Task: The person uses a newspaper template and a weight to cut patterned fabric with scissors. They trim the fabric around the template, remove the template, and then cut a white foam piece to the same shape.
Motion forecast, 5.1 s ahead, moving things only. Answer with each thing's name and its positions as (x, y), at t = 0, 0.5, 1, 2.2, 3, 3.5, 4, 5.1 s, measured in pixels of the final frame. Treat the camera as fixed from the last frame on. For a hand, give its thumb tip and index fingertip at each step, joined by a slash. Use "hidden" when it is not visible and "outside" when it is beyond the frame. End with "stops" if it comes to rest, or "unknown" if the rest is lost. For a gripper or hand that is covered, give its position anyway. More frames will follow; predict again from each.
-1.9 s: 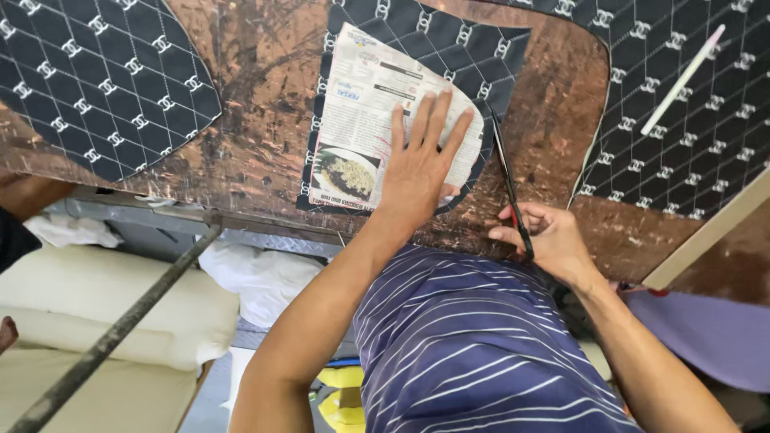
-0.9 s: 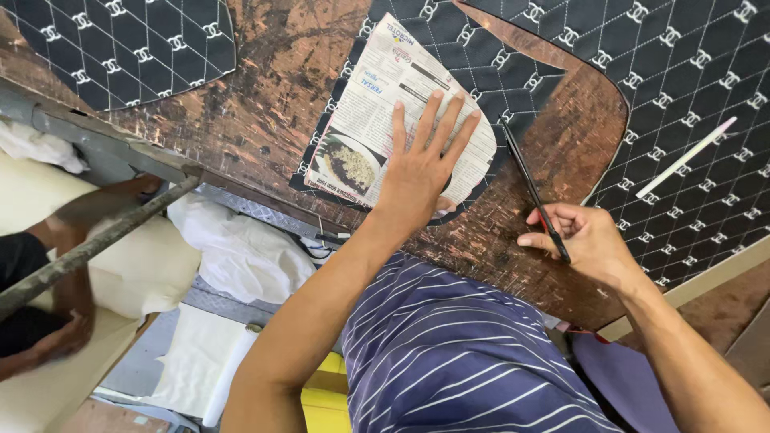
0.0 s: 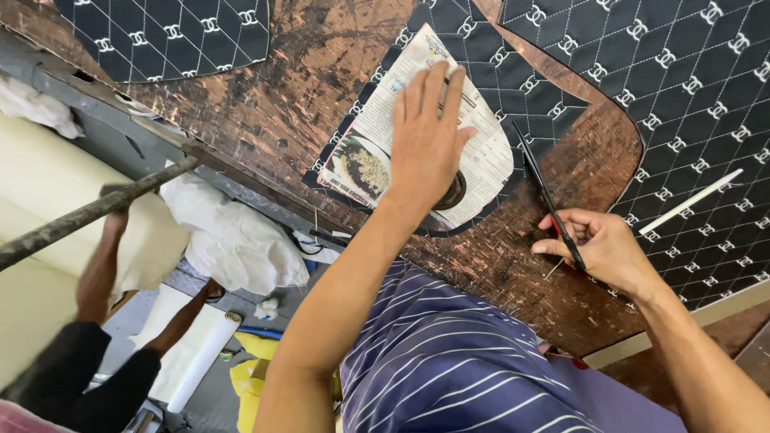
scissors with red and black handles: (550, 202) (548, 190) (550, 186) (542, 152) (519, 117) (506, 100) (500, 79) (547, 88)
newspaper template: (415, 138) (415, 138) (415, 138) (415, 138) (415, 138) (415, 138) (415, 138) (424, 118)
round metal bearing weight: (451, 191) (451, 191) (451, 191) (451, 191) (451, 191) (451, 191) (451, 191) (443, 157)
black patterned fabric piece with white backing: (436, 123) (436, 123) (436, 123) (436, 123) (436, 123) (436, 123) (436, 123) (430, 107)
black patterned fabric offcut strip: hidden hidden hidden (491, 52) (491, 52) (491, 52) (491, 52) (477, 43)
left hand: (473, 132)/(461, 72) (476, 131)/(465, 60) (476, 130)/(463, 71) (477, 127)/(456, 62) (476, 126)/(437, 38) (478, 125)/(432, 36) (478, 125)/(431, 35) (314, 159)/(310, 149)
right hand: (538, 249)/(542, 232) (536, 238)/(542, 218) (540, 235)/(547, 216) (535, 204)/(543, 184) (514, 176)/(530, 151) (503, 161)/(517, 135) (496, 144)/(514, 118) (539, 138)/(576, 105)

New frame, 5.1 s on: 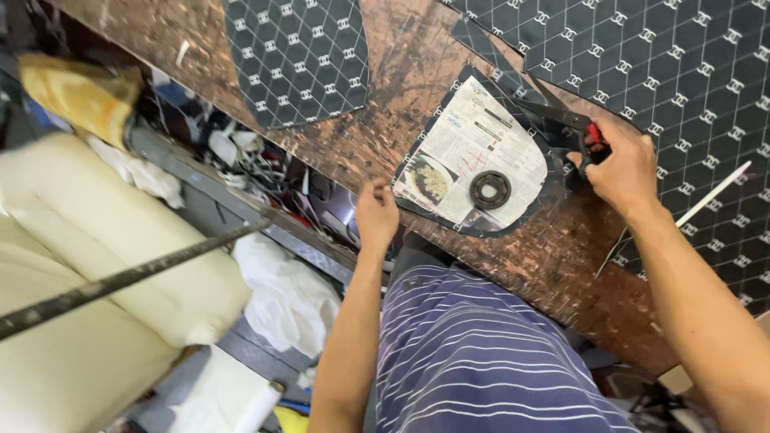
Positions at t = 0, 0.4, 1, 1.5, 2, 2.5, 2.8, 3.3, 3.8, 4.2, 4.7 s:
scissors with red and black handles: (568, 121) (586, 205) (511, 363) (452, 351) (466, 295) (486, 296) (489, 299) stops
newspaper template: (473, 156) (475, 163) (453, 157) (462, 171) (456, 160) stops
round metal bearing weight: (490, 190) (487, 193) (444, 191) (423, 152) stops
black patterned fabric piece with white backing: (475, 156) (477, 164) (454, 158) (464, 172) (458, 164) stops
black patterned fabric offcut strip: (511, 78) (560, 142) (538, 304) hidden hidden hidden hidden hidden hidden hidden hidden
left hand: (387, 190)/(384, 183) (410, 206)/(396, 197) (384, 148)/(374, 123) (474, 92)/(509, 70) (490, 224)/(500, 197) (494, 230)/(503, 197) stops
right hand: (569, 159)/(593, 131) (583, 234)/(605, 219) (490, 384)/(512, 382) (419, 350)/(444, 353) (439, 320)/(446, 306) (460, 319)/(471, 308) (462, 321)/(473, 311) stops

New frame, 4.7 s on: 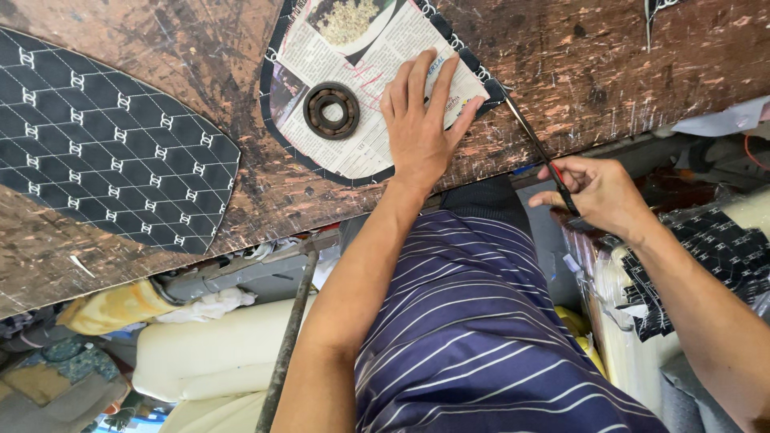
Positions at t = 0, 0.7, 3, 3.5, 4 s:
left hand: (479, 101)/(451, 59) (479, 100)/(452, 58) (436, 77)/(402, 63) (352, 172)/(306, 190) (338, 158)/(292, 174)

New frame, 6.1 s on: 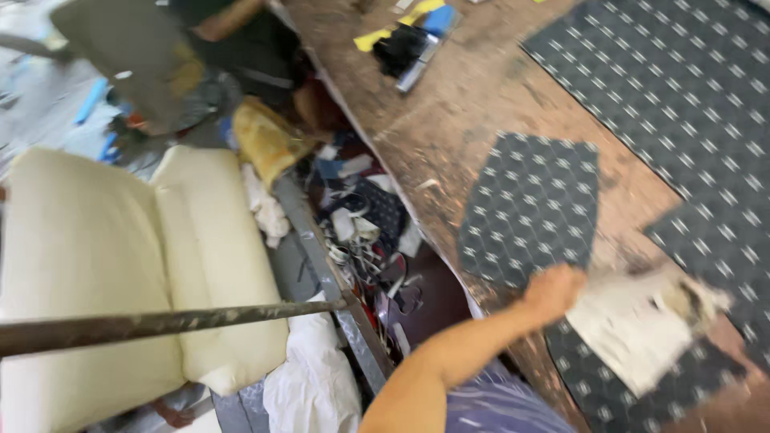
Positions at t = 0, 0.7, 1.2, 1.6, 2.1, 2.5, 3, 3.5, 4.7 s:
newspaper template: (638, 325) (616, 246) stops
black patterned fabric piece with white backing: (644, 385) (614, 372) (602, 389) (598, 384) (597, 382) (596, 382) (597, 381) (594, 381) (589, 387)
left hand: (580, 284)/(586, 278) (575, 385)/(610, 356) (591, 365)/(598, 348) (600, 353)/(609, 335) (603, 348)/(617, 334) (602, 345)/(614, 329) (602, 342)/(614, 330) (601, 343)/(612, 330) (600, 388)/(635, 376)
right hand: (706, 413)/(744, 406) outside/(622, 417) outside/(698, 427) (615, 410)/(654, 395) (617, 407)/(655, 394) (617, 405)/(654, 391) (618, 405)/(657, 391) (615, 403)/(654, 390) outside

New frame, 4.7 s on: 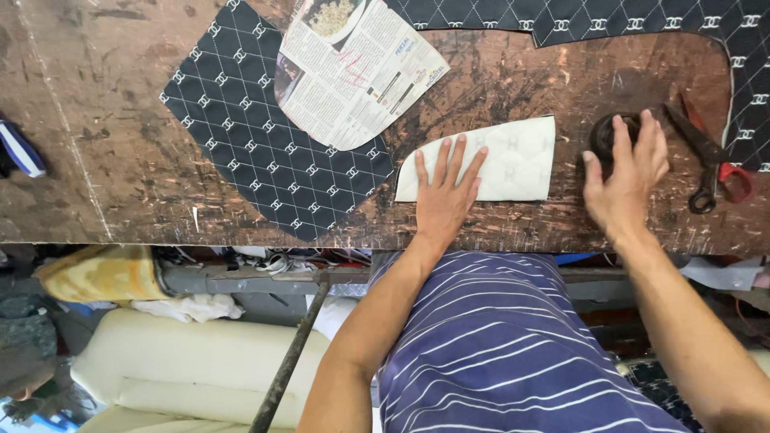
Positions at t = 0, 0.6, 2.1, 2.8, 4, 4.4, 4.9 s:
scissors with red and black handles: (707, 156) (707, 156) (687, 186) (540, 212) (547, 206) (551, 198) (559, 198)
round metal bearing weight: (616, 137) (505, 168) (497, 156) stops
left hand: (477, 181)/(485, 149) (473, 178)/(474, 144) (527, 171)/(532, 137) stops
right hand: (583, 160)/(613, 124) (501, 194)/(507, 145) (674, 235)/(692, 187) (528, 250)/(525, 238) (522, 239)/(530, 228) (527, 232)/(538, 223) (540, 220)/(549, 216)

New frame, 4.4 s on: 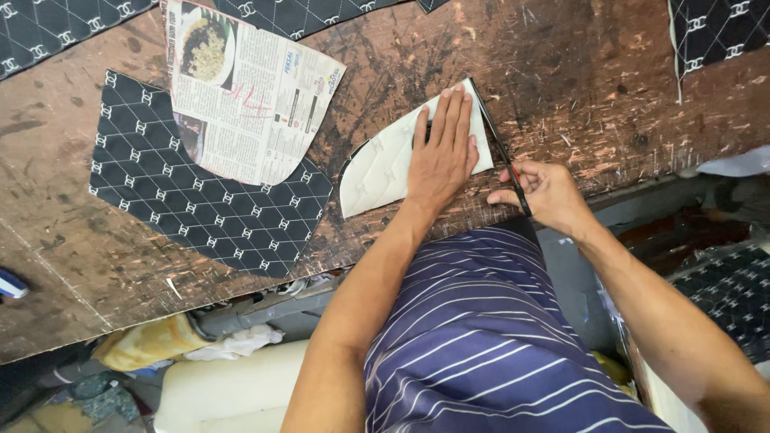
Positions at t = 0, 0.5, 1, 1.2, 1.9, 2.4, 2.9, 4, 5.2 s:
scissors with red and black handles: (504, 156) (513, 155) (494, 215) (477, 221) (467, 242) (471, 244) (469, 242) (435, 294) (389, 277)
black patterned fabric piece with white backing: (414, 155) (415, 156) (413, 153) (411, 155) (411, 154) (411, 158) (411, 158) (416, 171) (424, 167)
left hand: (471, 138)/(465, 95) (472, 139)/(465, 97) (483, 164)/(461, 96) (479, 164)/(462, 98) (478, 163)/(461, 98) (480, 164)/(462, 98) (479, 163)/(462, 99) (381, 195)/(388, 181) (365, 204)/(390, 185)
right hand: (491, 199)/(502, 184) (498, 184)/(509, 175) (456, 251)/(471, 241) (437, 250)/(453, 248) (435, 268)/(440, 258) (439, 265)/(448, 257) (435, 263)/(448, 262) (418, 302)/(434, 285) (403, 313)/(406, 293)

